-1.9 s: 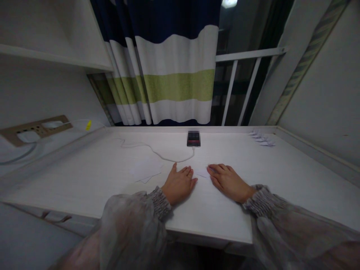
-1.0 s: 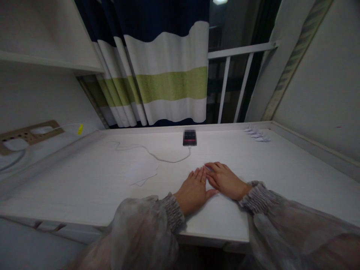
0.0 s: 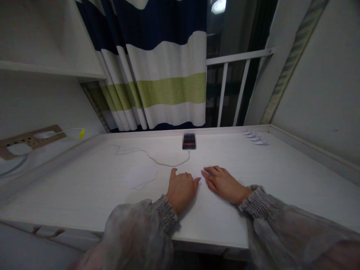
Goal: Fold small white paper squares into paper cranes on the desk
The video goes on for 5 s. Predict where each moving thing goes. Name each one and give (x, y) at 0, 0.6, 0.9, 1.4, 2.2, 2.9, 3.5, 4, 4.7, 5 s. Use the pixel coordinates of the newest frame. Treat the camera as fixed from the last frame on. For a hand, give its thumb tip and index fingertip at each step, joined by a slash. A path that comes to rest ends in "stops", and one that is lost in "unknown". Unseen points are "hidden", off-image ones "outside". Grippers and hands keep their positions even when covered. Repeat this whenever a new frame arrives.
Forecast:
small folded white paper: (199, 178) (204, 175) (205, 172) (208, 172) (206, 178) (201, 181) (202, 182) (203, 181) stops
left hand: (200, 178)/(191, 179) (204, 179)/(200, 172) (206, 178)/(203, 170) (210, 171)/(207, 169) (199, 177)/(206, 180) (204, 191)/(200, 182) (201, 185)/(201, 183) (203, 187)/(201, 184) (200, 180)/(199, 183) (200, 180)/(198, 182)
right hand: (206, 180)/(201, 174) (211, 168)/(207, 167) (208, 173)/(208, 175) (209, 167)/(210, 169) (211, 177)/(210, 181) (206, 183)/(204, 183) (205, 184)/(206, 185) (204, 180)/(205, 183) (206, 181)/(210, 182) (208, 179)/(210, 182)

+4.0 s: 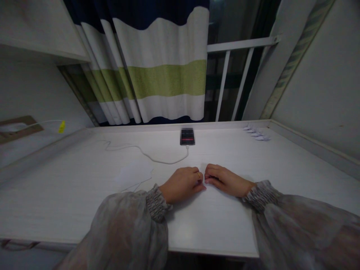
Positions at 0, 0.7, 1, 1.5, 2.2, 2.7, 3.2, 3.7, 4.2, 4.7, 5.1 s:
left hand: (204, 189)/(201, 184) (200, 181)/(198, 183) (200, 180)/(198, 182) (200, 180)/(197, 182) (199, 179)/(198, 181) (199, 179)/(197, 181) (198, 180)/(197, 181) (197, 181)/(198, 179) (197, 180)/(198, 174) stops
right hand: (205, 180)/(206, 184) (207, 181)/(211, 183) (208, 179)/(211, 182) (211, 178)/(212, 182) (209, 178)/(213, 181) (209, 177)/(211, 181) (209, 178)/(210, 181) (210, 178)/(211, 180) (205, 176)/(208, 178) (198, 181)/(205, 179) (203, 181)/(207, 181)

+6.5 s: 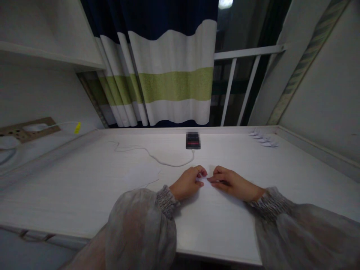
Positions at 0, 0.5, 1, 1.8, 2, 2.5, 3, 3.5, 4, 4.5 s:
small folded white paper: (205, 181) (207, 189) (206, 190) (205, 189) stops
left hand: (202, 185)/(206, 177) (201, 180)/(207, 181) (205, 183)/(208, 183) (203, 194)/(209, 183) (202, 194)/(209, 184) (207, 195)/(209, 182) stops
right hand: (213, 185)/(209, 186) (213, 200)/(204, 188) (214, 197)/(211, 195) (210, 187)/(213, 191) (209, 187)/(213, 190) stops

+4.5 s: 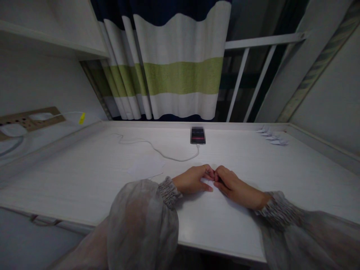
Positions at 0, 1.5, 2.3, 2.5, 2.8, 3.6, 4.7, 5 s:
left hand: (213, 192)/(215, 179) (212, 193)/(216, 180) (208, 195)/(216, 179) (209, 195)/(215, 180) (213, 200)/(216, 181) (217, 189)/(214, 177) (216, 186)/(212, 180) (212, 181)/(213, 181)

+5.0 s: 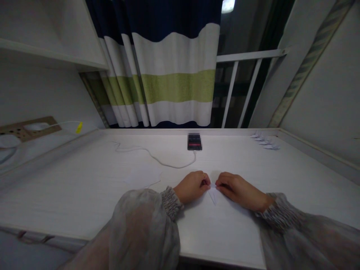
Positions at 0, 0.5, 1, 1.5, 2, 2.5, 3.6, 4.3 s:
small folded white paper: (213, 192) (214, 195) (215, 196) (215, 196) (215, 195) (214, 194) (208, 176) (210, 175)
left hand: (209, 187)/(210, 187) (206, 192)/(210, 197) (211, 198)/(219, 196) (214, 199)/(215, 199) (214, 198)/(212, 196) (214, 199)/(209, 197) (211, 175)/(206, 167) (210, 167)/(205, 164)
right hand: (219, 187)/(216, 191) (222, 193)/(215, 198) (224, 196)/(216, 200) (227, 201)/(214, 196) (223, 199)/(214, 196) (224, 202)/(217, 199) (207, 167)/(205, 168) (211, 169)/(209, 169)

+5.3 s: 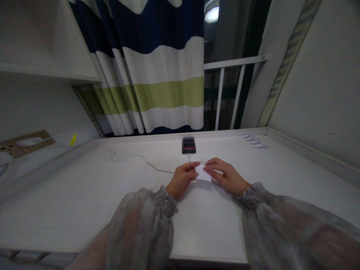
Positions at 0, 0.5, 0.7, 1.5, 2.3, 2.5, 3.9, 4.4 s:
small folded white paper: (202, 173) (199, 174) (201, 177) (203, 179) (205, 178) (205, 180) (209, 177) (209, 179)
left hand: (200, 175)/(201, 165) (197, 175)/(200, 170) (203, 173)/(204, 172) (207, 177)/(207, 172) (211, 190)/(213, 173) (211, 192)/(211, 169) (208, 175)/(209, 167) (210, 178)/(212, 170)
right hand: (209, 173)/(204, 172) (209, 180)/(201, 178) (208, 181)/(204, 182) (208, 178)/(206, 180) (209, 179)/(200, 172) (207, 177)/(202, 175) (208, 173)/(205, 174) (208, 171)/(207, 173)

